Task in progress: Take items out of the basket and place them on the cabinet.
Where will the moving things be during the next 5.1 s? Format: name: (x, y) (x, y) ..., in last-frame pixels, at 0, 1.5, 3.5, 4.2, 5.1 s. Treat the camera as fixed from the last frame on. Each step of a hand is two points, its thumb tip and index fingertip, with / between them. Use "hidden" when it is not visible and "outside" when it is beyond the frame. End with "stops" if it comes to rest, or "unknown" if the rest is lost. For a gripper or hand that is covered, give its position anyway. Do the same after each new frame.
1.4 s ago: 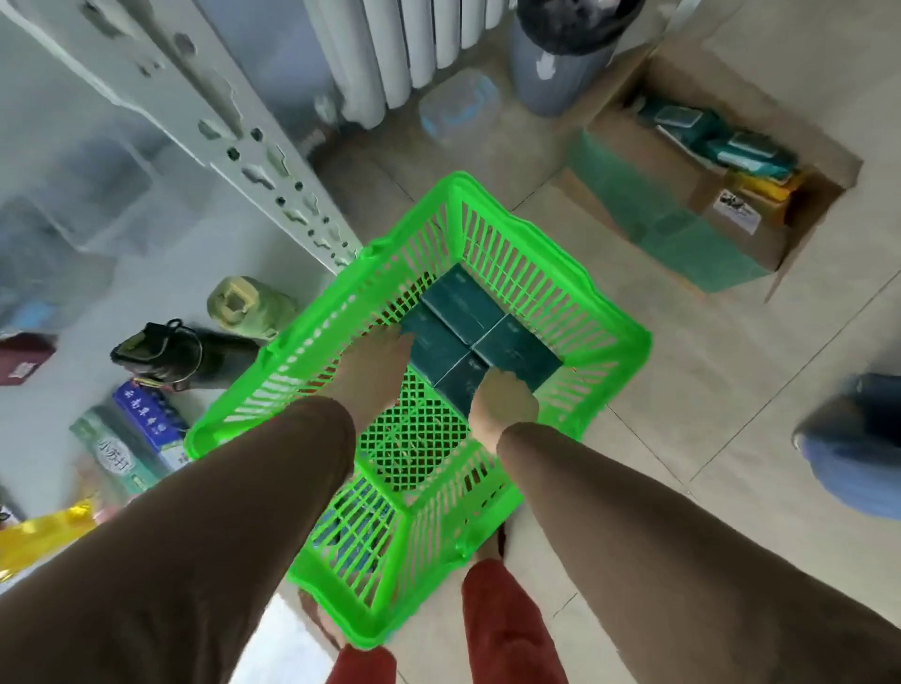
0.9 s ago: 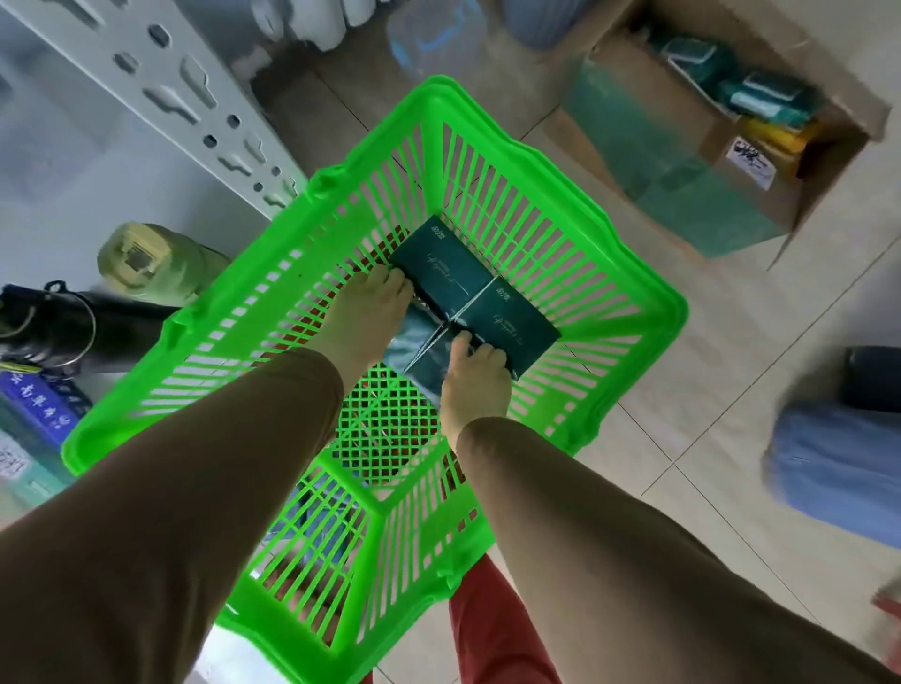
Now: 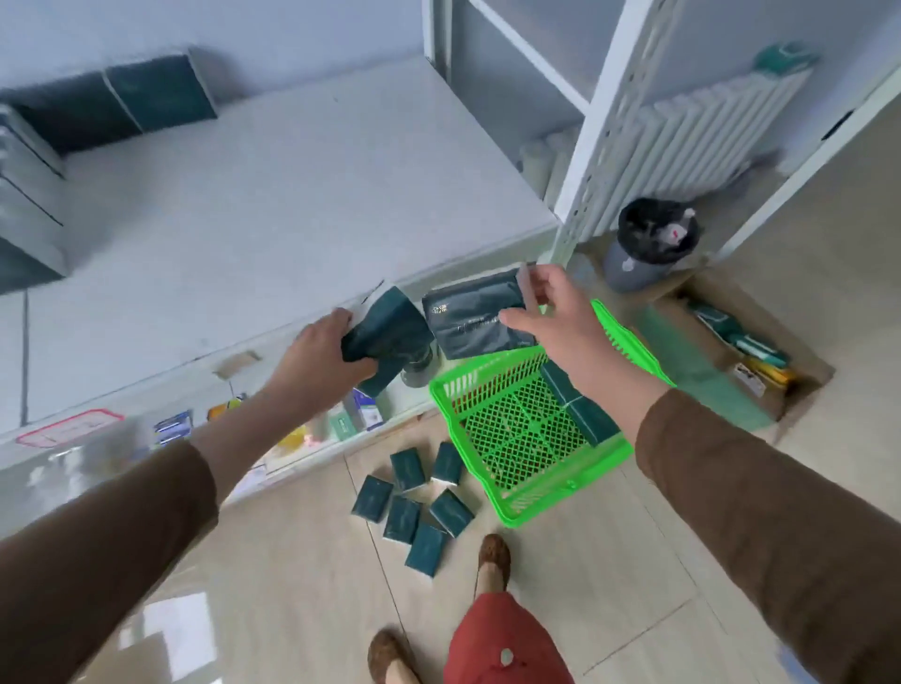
dark green tissue pack: (390, 336) (71, 112) hidden (70, 113) (70, 113)
dark green tissue pack: (479, 313) (165, 107) hidden (155, 92) (155, 92)
dark green tissue pack: (562, 381) hidden (554, 396) (382, 308) (87, 146)
dark green tissue pack: (593, 419) hidden (576, 412) (456, 198) (160, 122)
left hand: (367, 364)/(350, 345) (68, 138)/(46, 96) (543, 391)/(550, 376) (374, 291)/(372, 282) (69, 162)/(35, 117)
right hand: (501, 318)/(519, 285) (184, 120)/(211, 96) (595, 418)/(600, 408) (476, 205)/(480, 162) (185, 126)/(195, 85)

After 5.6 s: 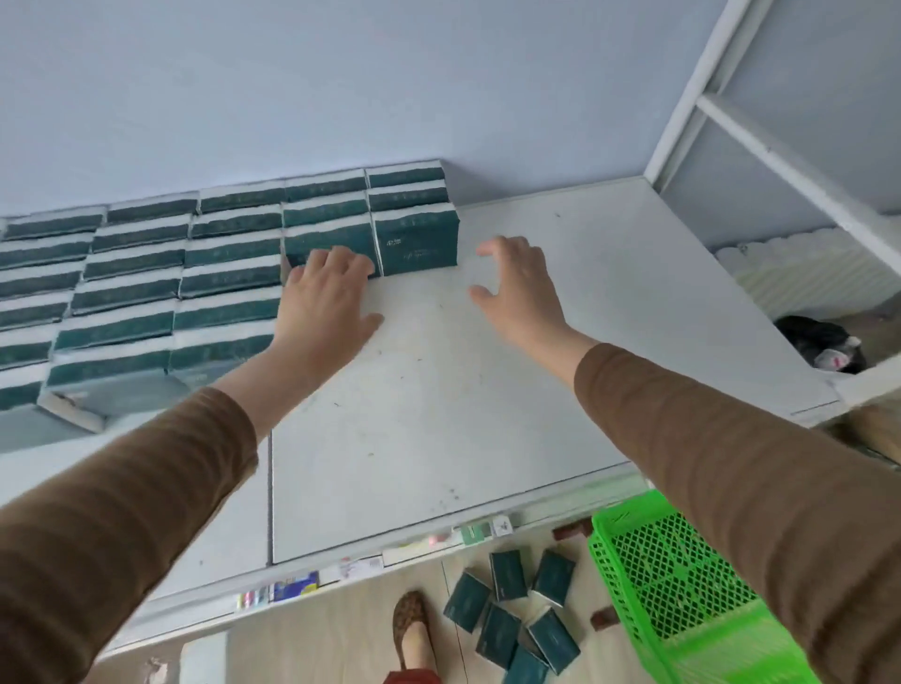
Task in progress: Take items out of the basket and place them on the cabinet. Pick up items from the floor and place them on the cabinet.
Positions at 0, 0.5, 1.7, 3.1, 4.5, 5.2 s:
dark green tissue pack: (527, 668) (527, 668) outside (499, 596) (346, 278) hidden
dark green tissue pack: (553, 639) (553, 639) (550, 638) (621, 483) (428, 266) hidden
left hand: (377, 315)/(366, 270) (540, 661)/(537, 611) outside/(547, 660) (501, 666)/(475, 608) (339, 295)/(325, 252) outside/(504, 640)
right hand: (479, 286)/(485, 254) (629, 620)/(621, 594) (555, 665)/(575, 639) (665, 557)/(676, 502) (451, 280)/(465, 235) (588, 648)/(584, 627)

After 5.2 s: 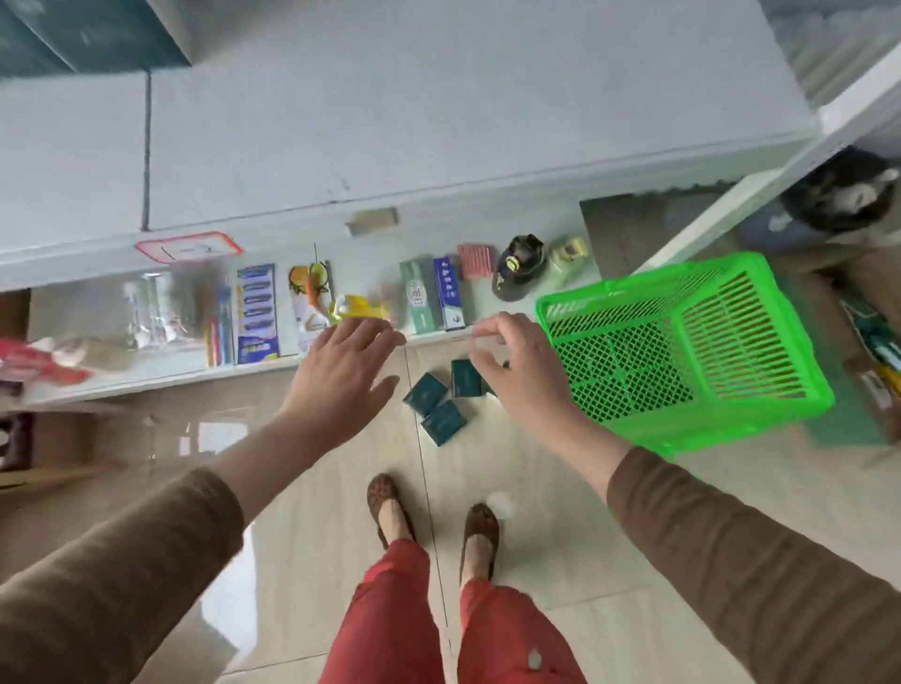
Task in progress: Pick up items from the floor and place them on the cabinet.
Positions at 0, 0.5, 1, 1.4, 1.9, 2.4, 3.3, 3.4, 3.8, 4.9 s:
dark green tissue pack: (425, 394) (425, 394) (426, 390) (420, 406) (364, 386) (234, 150) outside outside outside hidden
dark green tissue pack: (443, 422) (443, 422) (437, 428) (455, 438) (442, 400) (396, 109) outside outside outside outside
left hand: (394, 379)/(398, 342) (406, 433)/(401, 415) (424, 408)/(408, 390) (418, 420)/(404, 408) (353, 410)/(338, 385) (187, 188)/(153, 127) outside outside outside (440, 423)/(437, 405)
right hand: (475, 352)/(475, 337) (465, 442)/(479, 429) (445, 424)/(436, 399) (458, 444)/(469, 431) (456, 420)/(481, 380) (440, 140)/(477, 79) outside outside outside (494, 447)/(496, 444)

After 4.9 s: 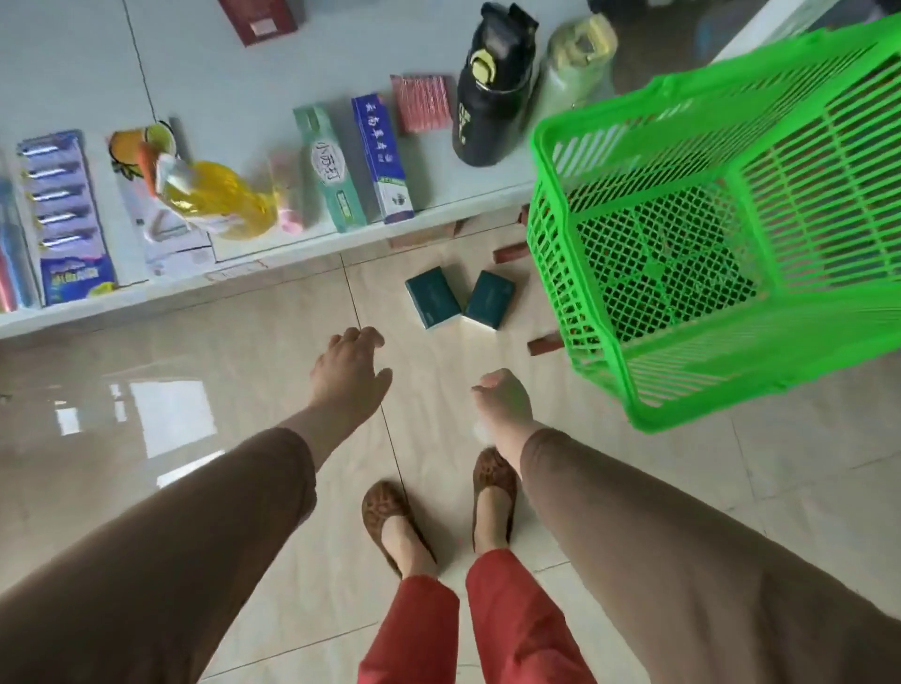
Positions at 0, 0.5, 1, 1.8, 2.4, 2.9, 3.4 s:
left hand: (387, 368)/(380, 341) (432, 324)/(405, 315) (439, 316)/(421, 315) unknown
right hand: (474, 394)/(478, 388) (480, 314)/(503, 333) (465, 311)/(485, 324) unknown

